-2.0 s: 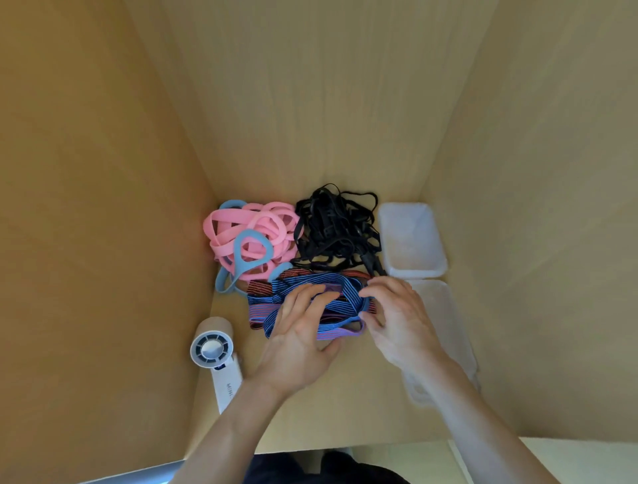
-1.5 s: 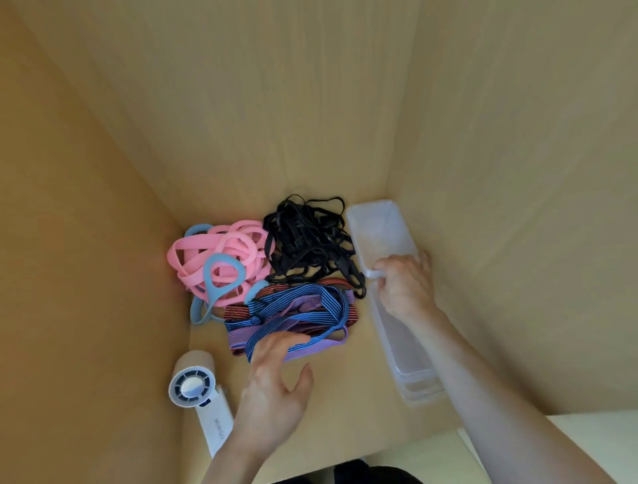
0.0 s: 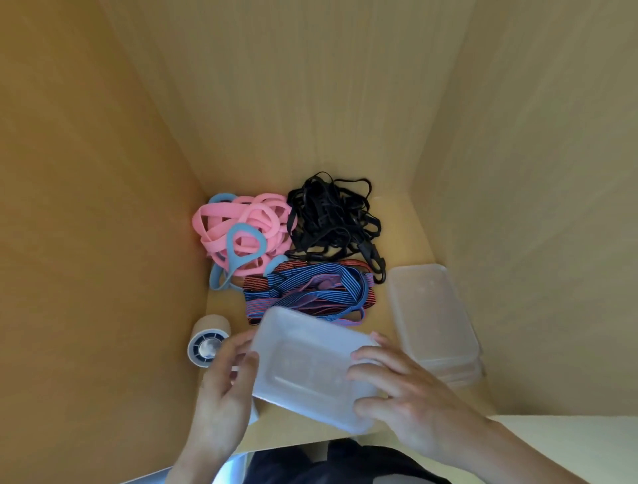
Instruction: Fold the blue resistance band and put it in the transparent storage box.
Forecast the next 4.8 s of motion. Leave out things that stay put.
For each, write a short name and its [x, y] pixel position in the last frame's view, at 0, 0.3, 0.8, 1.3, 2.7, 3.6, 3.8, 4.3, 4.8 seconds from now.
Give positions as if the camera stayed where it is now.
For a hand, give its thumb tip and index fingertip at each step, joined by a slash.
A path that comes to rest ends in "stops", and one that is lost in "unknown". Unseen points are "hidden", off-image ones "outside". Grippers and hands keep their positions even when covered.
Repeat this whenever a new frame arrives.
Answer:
blue striped resistance band: [314, 287] [314, 287] [314, 287] [314, 287] [305, 294] [319, 295] [331, 258] [311, 230] [315, 231]
left hand: [254, 349]/[264, 332] [258, 389]/[264, 331] [262, 399]/[270, 342] [258, 359]/[263, 332] [260, 297]/[267, 286] [286, 265]/[288, 250] [282, 228]/[286, 224] [278, 162]/[278, 151] [293, 121]/[293, 103]
right hand: [370, 384]/[367, 405] [389, 366]/[370, 379] [401, 374]/[354, 365] [374, 323]/[353, 321] [332, 266]/[326, 265] [312, 248]/[293, 249] [303, 222]/[296, 214] [320, 181]/[312, 169] [339, 162]/[329, 161]

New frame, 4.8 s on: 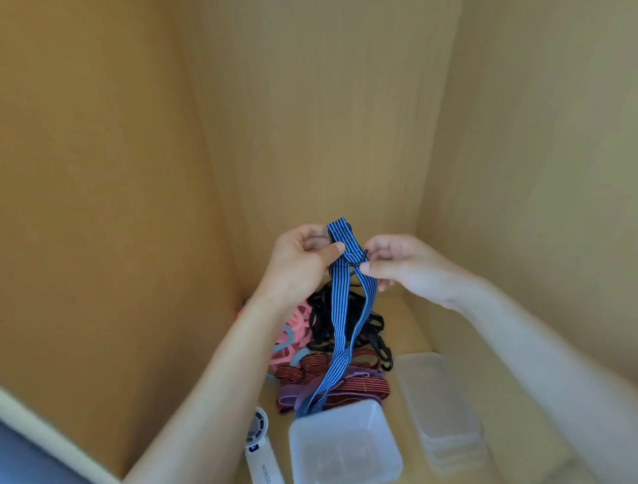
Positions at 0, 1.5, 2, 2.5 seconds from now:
blue striped resistance band: [346, 309] [402, 150] stops
left hand: [338, 247]/[336, 239] outside unknown

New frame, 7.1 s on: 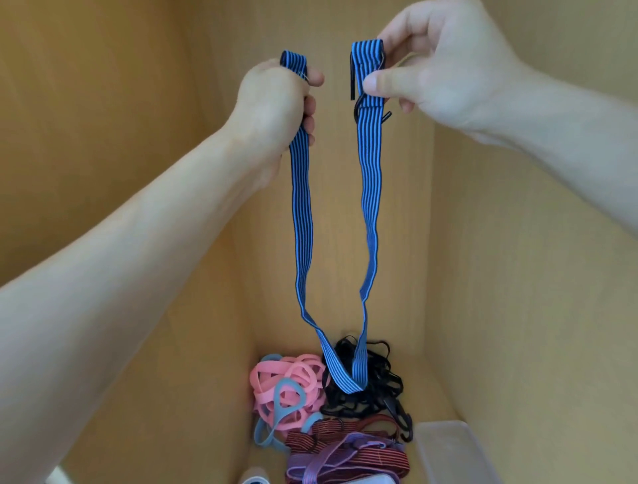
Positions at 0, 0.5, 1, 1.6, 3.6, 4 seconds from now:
blue striped resistance band: hidden [348, 226] [352, 223] [359, 245] hidden [336, 198]

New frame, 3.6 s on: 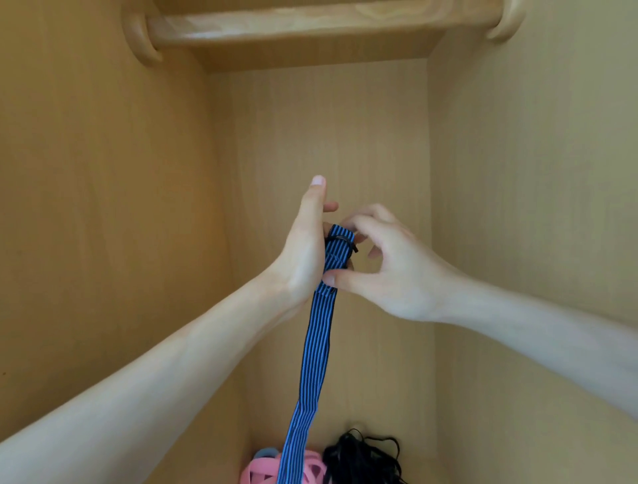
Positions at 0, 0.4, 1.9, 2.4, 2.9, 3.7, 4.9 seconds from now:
blue striped resistance band: hidden [342, 295] [357, 308] [355, 304] [353, 300] [384, 291] [354, 277]

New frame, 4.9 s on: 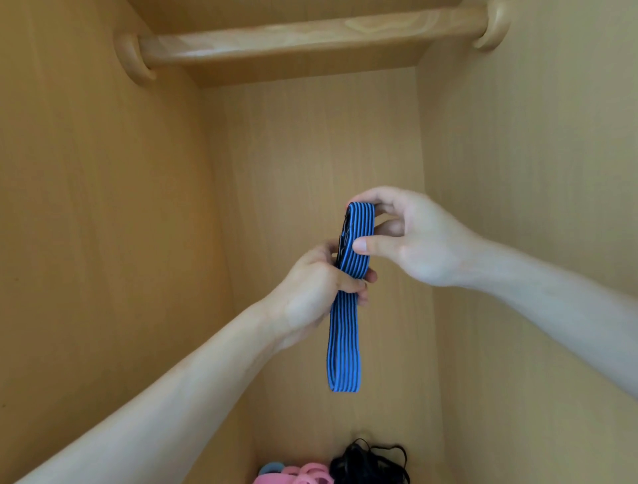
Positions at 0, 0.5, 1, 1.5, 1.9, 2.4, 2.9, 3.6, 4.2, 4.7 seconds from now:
blue striped resistance band: [349, 289] [356, 255] [345, 261] [365, 261] [366, 260] [367, 373] outside outside outside outside
left hand: [362, 292]/[366, 252] [338, 241]/[362, 235] [362, 260]/[363, 244] [364, 293]/[369, 261] [347, 291]/[350, 266] [347, 400]/[346, 371] outside outside outside outside
right hand: [352, 243]/[347, 211] [358, 254]/[349, 215] [357, 249]/[340, 238] [356, 245]/[356, 219] [350, 254]/[369, 235] [360, 352]/[382, 349] outside outside outside outside

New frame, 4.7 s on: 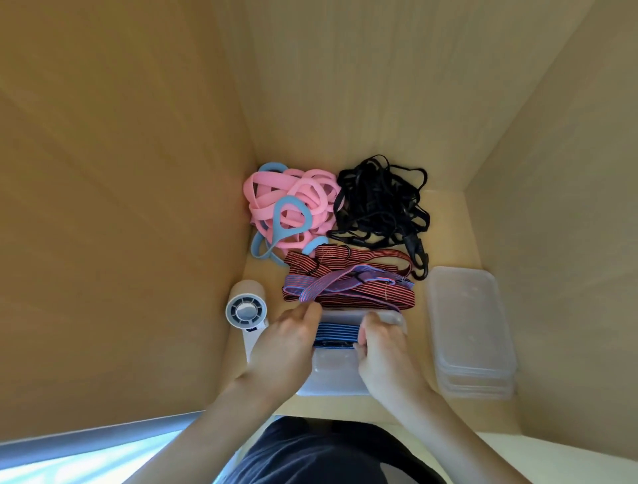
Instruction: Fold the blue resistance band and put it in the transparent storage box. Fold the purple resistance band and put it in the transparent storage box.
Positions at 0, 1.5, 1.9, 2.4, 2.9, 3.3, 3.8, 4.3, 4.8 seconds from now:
purple striped resistance band: [341, 282] [347, 285] [349, 275] [346, 262] [356, 229] [356, 227] [363, 199] [394, 74] [370, 131]
left hand: [307, 340]/[314, 319] [312, 292]/[311, 279] [308, 261]/[304, 252] [323, 185]/[335, 172] [331, 154]/[348, 130] [368, 188]/[375, 142] [378, 65]/[392, 53] outside outside
right hand: [364, 342]/[360, 338] [378, 280]/[378, 274] [395, 248]/[394, 253] [393, 254]/[396, 249] [390, 239]/[396, 232] [406, 214]/[404, 203] [427, 71]/[452, 34] outside outside

